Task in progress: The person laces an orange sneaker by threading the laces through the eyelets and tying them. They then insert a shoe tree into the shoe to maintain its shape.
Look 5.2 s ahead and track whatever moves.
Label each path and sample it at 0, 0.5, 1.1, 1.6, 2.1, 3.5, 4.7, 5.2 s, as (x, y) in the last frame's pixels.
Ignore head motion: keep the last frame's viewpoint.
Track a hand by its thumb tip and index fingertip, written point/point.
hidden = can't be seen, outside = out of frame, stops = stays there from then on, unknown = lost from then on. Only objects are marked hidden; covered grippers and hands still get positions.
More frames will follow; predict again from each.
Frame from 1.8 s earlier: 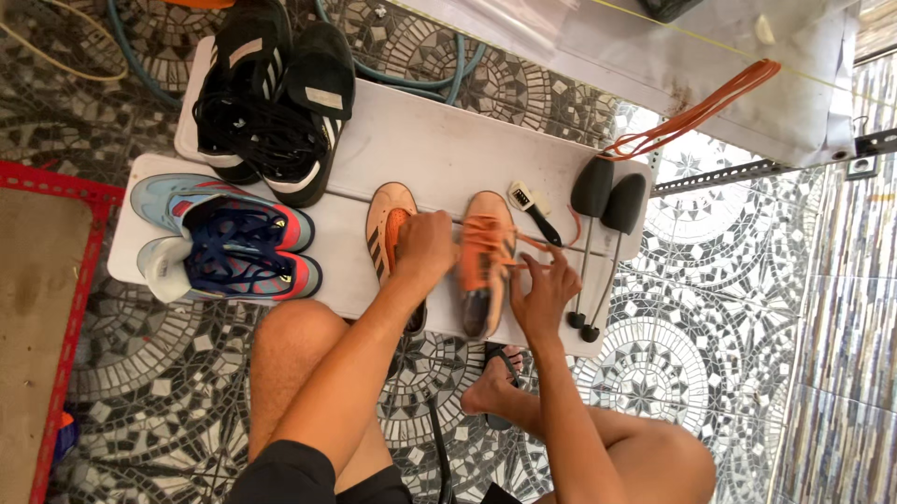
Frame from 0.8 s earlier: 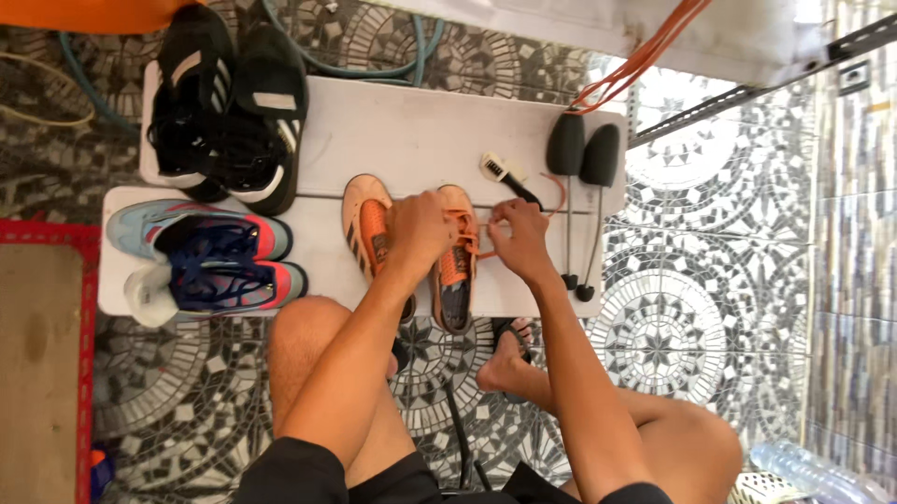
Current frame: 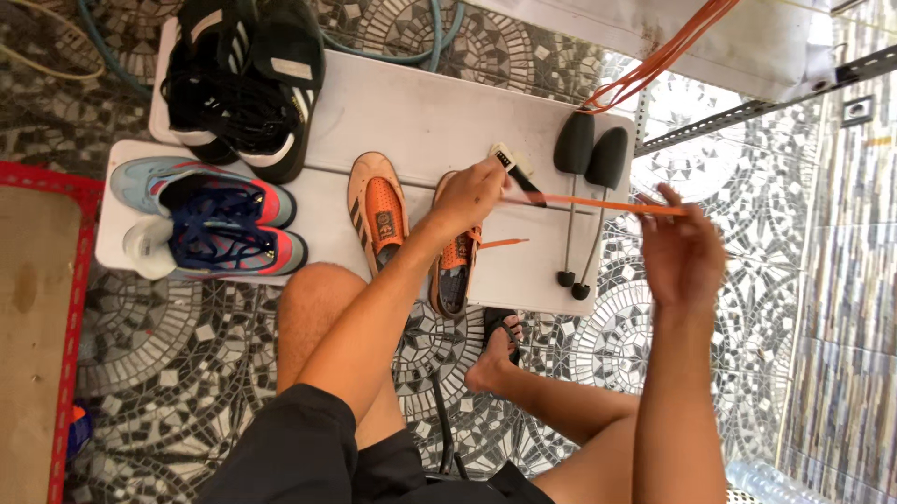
orange sneaker with dark stripes: (454, 249) (469, 241) (468, 241) (477, 243) (478, 247) (472, 248) stops
orange shoelace: (575, 202) (477, 220) (492, 225) (510, 230) (511, 236) (507, 233) (496, 223) (495, 222)
left hand: (505, 178)/(505, 194) (464, 246)/(448, 253) (488, 217)/(453, 178) (496, 223)/(502, 194) (498, 228)/(505, 198) (491, 231)/(501, 199) (484, 228)/(499, 196) (481, 226)/(497, 194)
right hand: (690, 213)/(685, 238) (497, 242)/(507, 222) (490, 245)/(483, 231) (530, 237)/(528, 211) (522, 251)/(517, 241) (496, 242)/(501, 233) (484, 242)/(487, 238) (484, 243)/(492, 238)

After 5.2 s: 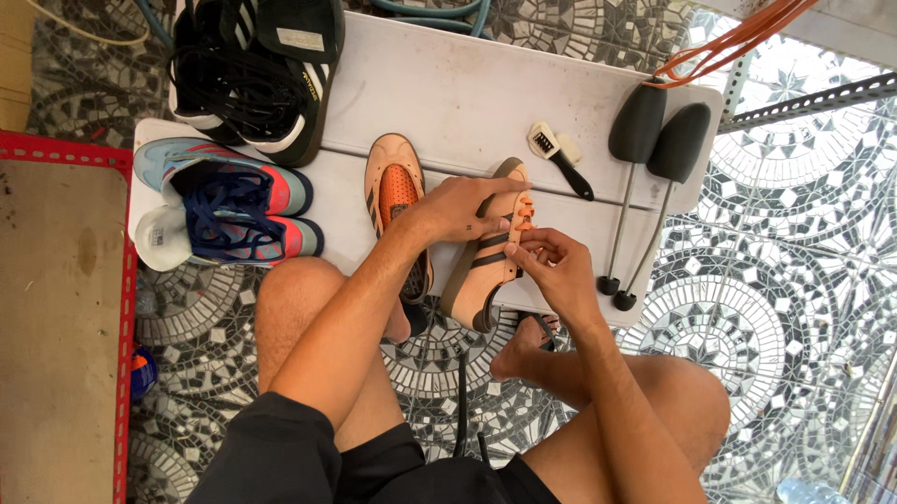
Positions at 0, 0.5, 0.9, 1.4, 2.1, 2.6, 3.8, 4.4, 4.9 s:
orange sneaker with dark stripes: (488, 248) (486, 248) (476, 240) (520, 231) stops
orange shoelace: (524, 221) (518, 218) (499, 217) (533, 213) (533, 213) (531, 206) (529, 202) (516, 195) (523, 197)
left hand: (507, 224)/(530, 186) (514, 221)/(512, 181) (493, 234)/(467, 212) (511, 242)/(507, 208) (506, 220)/(500, 211) (496, 229)/(513, 207) (495, 161)/(482, 168) (517, 231)/(506, 201) (507, 220)/(510, 200)
right hand: (508, 246)/(520, 238) (503, 240)/(507, 236) (505, 241)/(524, 246) (541, 242)/(541, 254) (534, 236)/(552, 247) (523, 250)/(518, 251) (586, 197)/(611, 169) (511, 219)/(518, 212) (523, 222)/(532, 232)

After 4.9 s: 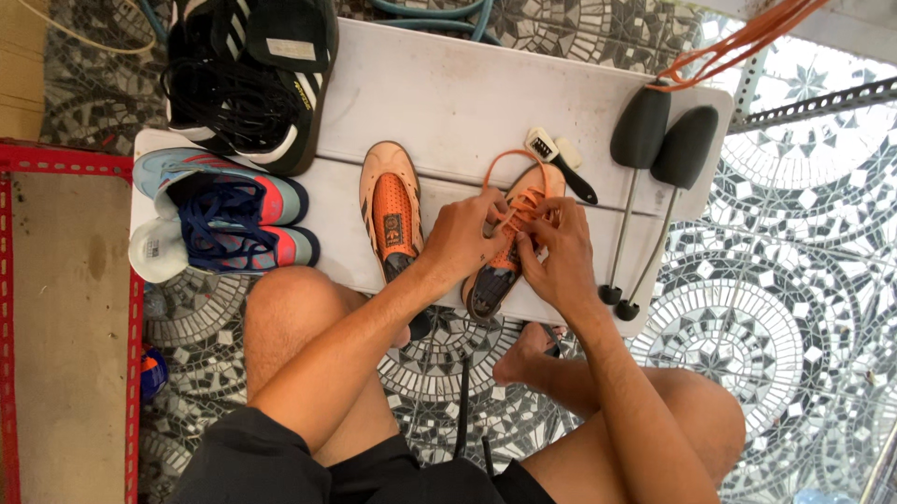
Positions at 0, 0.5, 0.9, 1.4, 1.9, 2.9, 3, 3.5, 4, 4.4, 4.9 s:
orange shoelace: (519, 207) (534, 218) (536, 213) (534, 212) (540, 221) (529, 213) (531, 213) (531, 221) (527, 211) (559, 225) (528, 204)
left hand: (502, 231)/(505, 210) (514, 225)/(512, 221) (517, 229)/(516, 226) (516, 221)/(512, 202) (515, 223)/(511, 214) (520, 223)/(512, 209) (515, 224)/(507, 206) (515, 228)/(516, 205) (499, 212)/(498, 201) (519, 234)/(521, 231) (508, 159)/(503, 191)
right hand: (519, 233)/(528, 242) (565, 258)/(573, 267) (523, 235)/(535, 224) (530, 238)/(540, 247) (594, 270)/(605, 268) (521, 235)/(534, 237) (528, 237)/(541, 245) (543, 266)/(553, 272) (565, 279)/(567, 293) (681, 252)/(672, 285) (558, 249)/(565, 224)

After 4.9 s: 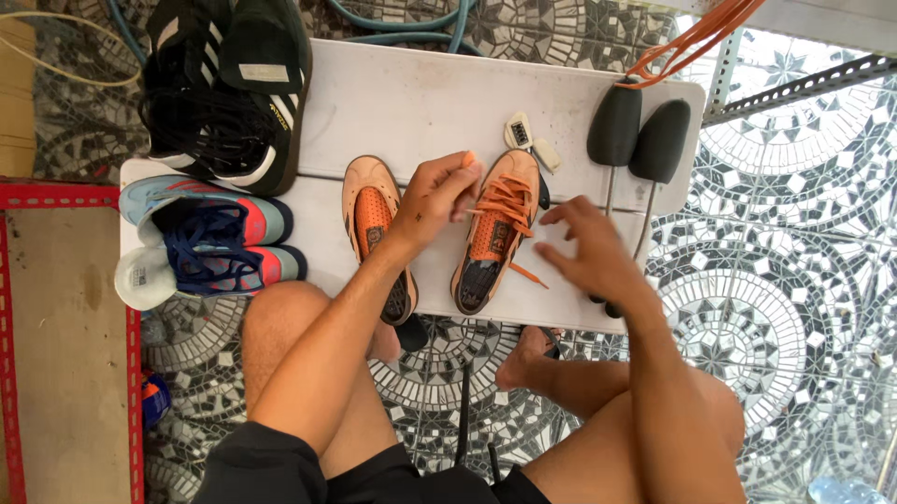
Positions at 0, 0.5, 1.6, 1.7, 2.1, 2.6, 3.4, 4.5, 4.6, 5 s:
orange shoelace: (503, 209) (492, 209) (510, 252) (524, 267) (543, 270) (531, 222) (571, 229) (528, 215) stops
left hand: (480, 165)/(478, 197) (465, 153)/(463, 184) (495, 215)/(522, 201) (490, 221)/(518, 209) (554, 237)/(566, 225) (567, 214)/(570, 195) (537, 221)/(542, 219) (422, 117)/(439, 139) (413, 111)/(405, 128) (532, 243)/(536, 185)
right hand: (539, 250)/(545, 225) (549, 245)/(561, 264) (662, 223)/(649, 204) (678, 235)/(666, 218) (609, 246)/(605, 230) (541, 222)/(536, 214) (633, 224)/(624, 262) (651, 237)/(639, 265) (651, 238)/(630, 247) (593, 216)/(573, 209)

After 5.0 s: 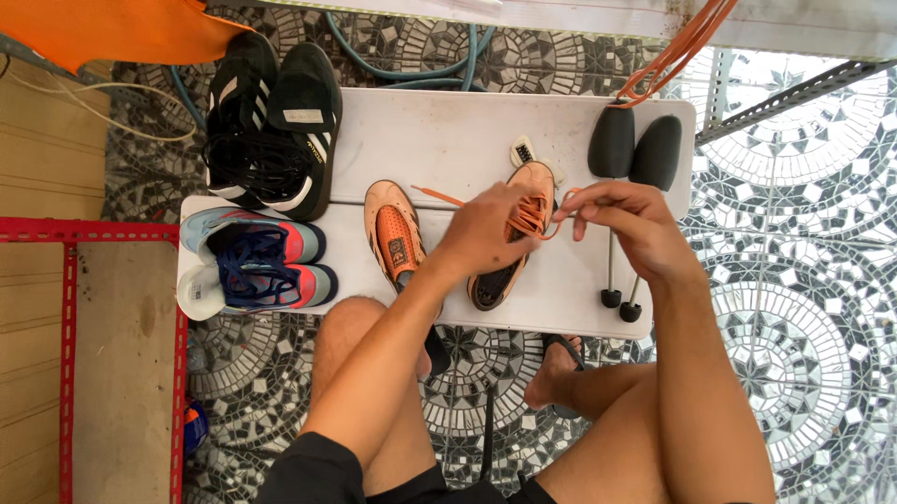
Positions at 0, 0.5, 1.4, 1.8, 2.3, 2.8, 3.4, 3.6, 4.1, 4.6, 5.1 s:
orange shoelace: (530, 214) (527, 201) (527, 207) (527, 207) (526, 207) (524, 208) (520, 206) (519, 208) (514, 218) (509, 219) (505, 212)
left hand: (538, 244)/(538, 194) (515, 183)/(506, 189) (520, 239)/(525, 239) (519, 243)/(527, 240) (520, 243)/(527, 240) (521, 237)/(521, 237) (510, 250)/(506, 240) (506, 242)/(501, 244) (458, 226)/(453, 233) (409, 226)/(414, 228) (469, 209)/(475, 193)
right hand: (587, 213)/(569, 208) (612, 214)/(597, 167) (554, 252)/(550, 253) (542, 252)/(540, 256) (539, 251)/(536, 254) (531, 249)/(528, 249) (519, 253)/(529, 236) (514, 253)/(531, 239) (520, 259)/(534, 241) (517, 257)/(529, 231) (518, 213)/(519, 218)

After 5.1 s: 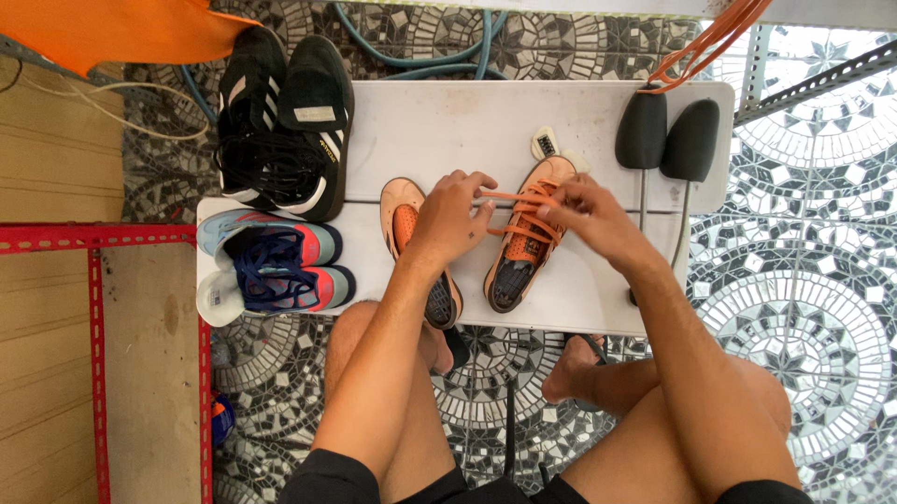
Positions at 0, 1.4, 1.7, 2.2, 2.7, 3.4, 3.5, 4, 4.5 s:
orange shoelace: (527, 210) (552, 217) (543, 210) (534, 215) (541, 217) (539, 214) (536, 214) (545, 195) (526, 227)
left hand: (489, 207)/(495, 190) (496, 201)/(493, 199) (507, 221)/(506, 212) (512, 253)/(499, 240) (517, 246)/(519, 239) (529, 249)/(505, 233) (528, 250)/(504, 233) stops
right hand: (542, 212)/(543, 216) (662, 158)/(648, 146) (600, 186)/(599, 171) (555, 230)/(552, 223) (556, 207)/(554, 203) (534, 232)/(540, 228) (531, 232)/(541, 229) (519, 239)/(528, 239) (511, 239)/(515, 237)

